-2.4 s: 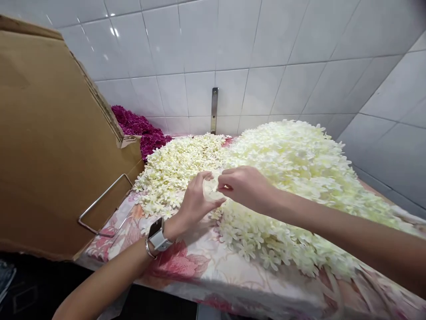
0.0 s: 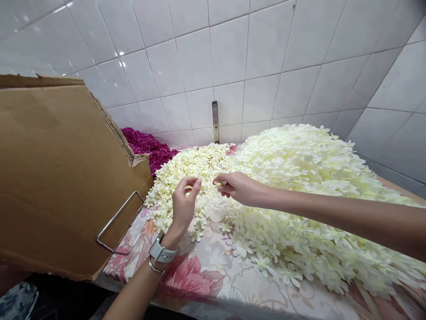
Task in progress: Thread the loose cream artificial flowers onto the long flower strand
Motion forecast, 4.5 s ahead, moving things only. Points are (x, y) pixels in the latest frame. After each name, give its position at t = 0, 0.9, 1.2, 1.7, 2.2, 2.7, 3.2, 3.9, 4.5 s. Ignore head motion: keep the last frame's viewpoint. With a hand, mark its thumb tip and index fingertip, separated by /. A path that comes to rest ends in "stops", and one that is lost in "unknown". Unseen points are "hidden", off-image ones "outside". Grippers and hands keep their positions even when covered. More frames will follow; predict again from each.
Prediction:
left hand: (200, 180)/(200, 181) (210, 177)/(215, 188) (211, 174)/(216, 186) (194, 169)/(199, 177) (201, 172)/(205, 184) (210, 182)/(211, 192) (211, 179)/(213, 191) (197, 178)/(200, 177) (177, 169)/(180, 167)
right hand: (220, 188)/(215, 191) (217, 185)/(210, 183) (217, 182)/(219, 186) (219, 188)/(224, 196) (213, 190)/(229, 191) (208, 187)/(209, 183) (218, 188)/(209, 183) (207, 184)/(217, 190) (210, 190)/(217, 196)

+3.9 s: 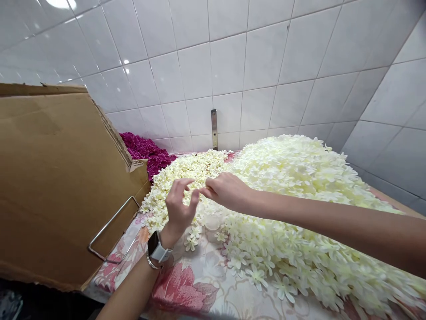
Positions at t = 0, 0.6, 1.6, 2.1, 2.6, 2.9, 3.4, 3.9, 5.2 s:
cream artificial flower: hidden hidden hidden hidden hidden hidden (237, 207) (332, 271) outside
left hand: (193, 186)/(196, 185) (173, 177)/(177, 175) (181, 179)/(189, 185) (179, 179)/(187, 184) (177, 178)/(185, 184) (175, 177)/(184, 181) (239, 210)/(242, 217) (340, 281)/(334, 279) outside
right hand: (203, 192)/(213, 198) (206, 199)/(213, 204) (205, 194)/(204, 192) (197, 191)/(214, 202) (209, 191)/(212, 196) (203, 191)/(222, 201) (233, 212)/(232, 203) (341, 270)/(345, 283) outside

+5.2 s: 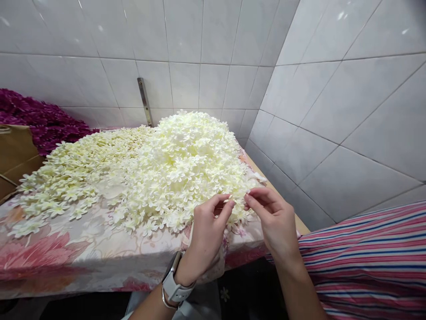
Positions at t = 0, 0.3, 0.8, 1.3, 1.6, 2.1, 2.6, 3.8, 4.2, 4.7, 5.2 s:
cream artificial flower: (230, 201) hidden hidden hidden (223, 208) (222, 210) (217, 210) (217, 212) (223, 215) (217, 214) (223, 214)
left hand: (234, 202)/(235, 201) (228, 210)/(236, 213) (234, 209)/(232, 213) (232, 202)/(229, 212) (224, 211)/(227, 218) (225, 214)/(224, 220) (217, 212)/(217, 218) (218, 214)/(217, 221) (222, 218)/(223, 224) (221, 217)/(215, 223) (222, 217)/(222, 220)
right hand: (245, 195)/(249, 194) (253, 188)/(250, 174) (219, 288)/(206, 241) (242, 220)/(242, 212) (225, 217)/(227, 213) (226, 214)/(225, 218) (240, 192)/(237, 186) (226, 205)/(231, 200) (225, 213)/(229, 217) (219, 217)/(223, 217) (224, 211)/(224, 216)

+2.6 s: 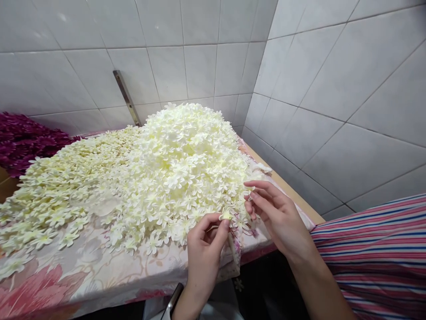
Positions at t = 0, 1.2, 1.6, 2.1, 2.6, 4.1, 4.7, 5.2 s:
cream artificial flower: (226, 216) (227, 218) (235, 222) (227, 221) (234, 221) (225, 222) (221, 226) (215, 227)
left hand: (227, 219)/(228, 225) (229, 221)/(228, 228) (234, 226)/(235, 231) (233, 224)/(226, 231) (234, 225)/(234, 227) (227, 223)/(224, 232) (237, 224)/(236, 216) (226, 220)/(229, 224)
right hand: (251, 193)/(245, 186) (238, 211)/(242, 204) (237, 221)/(242, 223) (231, 226)/(235, 225) (235, 218)/(236, 222) (244, 212)/(243, 214) (236, 226)/(244, 233) (235, 222)/(245, 226)

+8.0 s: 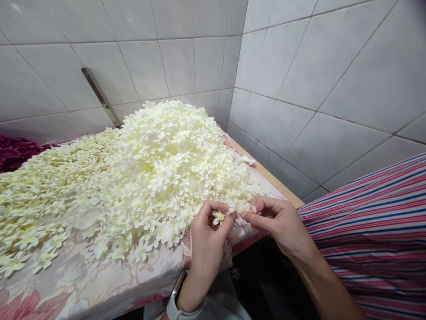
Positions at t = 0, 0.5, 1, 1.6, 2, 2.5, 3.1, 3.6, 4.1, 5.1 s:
cream artificial flower: (219, 217) (213, 217) (228, 221) (226, 216) (230, 218) (238, 218) (233, 216) (230, 224) (237, 220) (241, 218)
left hand: (233, 212)/(227, 215) (235, 213)/(222, 216) (247, 219)/(240, 205) (227, 217)/(216, 196) (235, 220)/(226, 214) (237, 222)/(236, 217) (234, 220)/(237, 219) (237, 227)/(235, 234) (237, 221)/(241, 222) (234, 224)/(239, 231)
right hand: (240, 220)/(259, 220) (257, 210)/(262, 214) (255, 197)/(266, 194) (263, 185)/(266, 185) (263, 188)/(260, 183) (241, 224)/(236, 212) (239, 217)/(240, 212) (232, 232)/(235, 226) (241, 216)/(240, 216) (253, 209)/(255, 207)

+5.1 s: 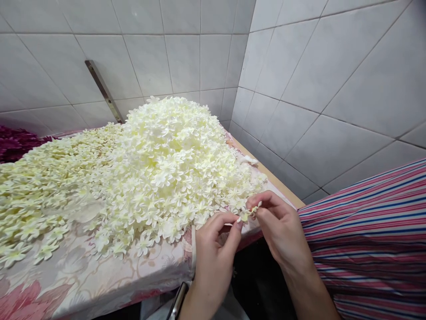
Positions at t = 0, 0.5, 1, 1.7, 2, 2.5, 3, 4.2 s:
cream artificial flower: (244, 216) (232, 214) (232, 215) (232, 215) (232, 215) (232, 216) (235, 212) (230, 212)
small bunch of cream flowers: (255, 210) (277, 191) (272, 193) (277, 193) (283, 194) (281, 192) (276, 198) (255, 211)
left hand: (237, 221)/(241, 228) (227, 217)/(230, 224) (227, 219)/(231, 226) (227, 220)/(231, 227) (227, 219)/(231, 226) (228, 220)/(231, 228) (230, 214)/(233, 222) (238, 214)/(238, 213)
right hand: (256, 207)/(258, 205) (274, 192)/(273, 191) (266, 192)/(273, 198) (268, 189)/(271, 190) (268, 190)/(274, 188) (268, 190)/(265, 187) (258, 194)/(257, 193) (230, 218)/(243, 220)

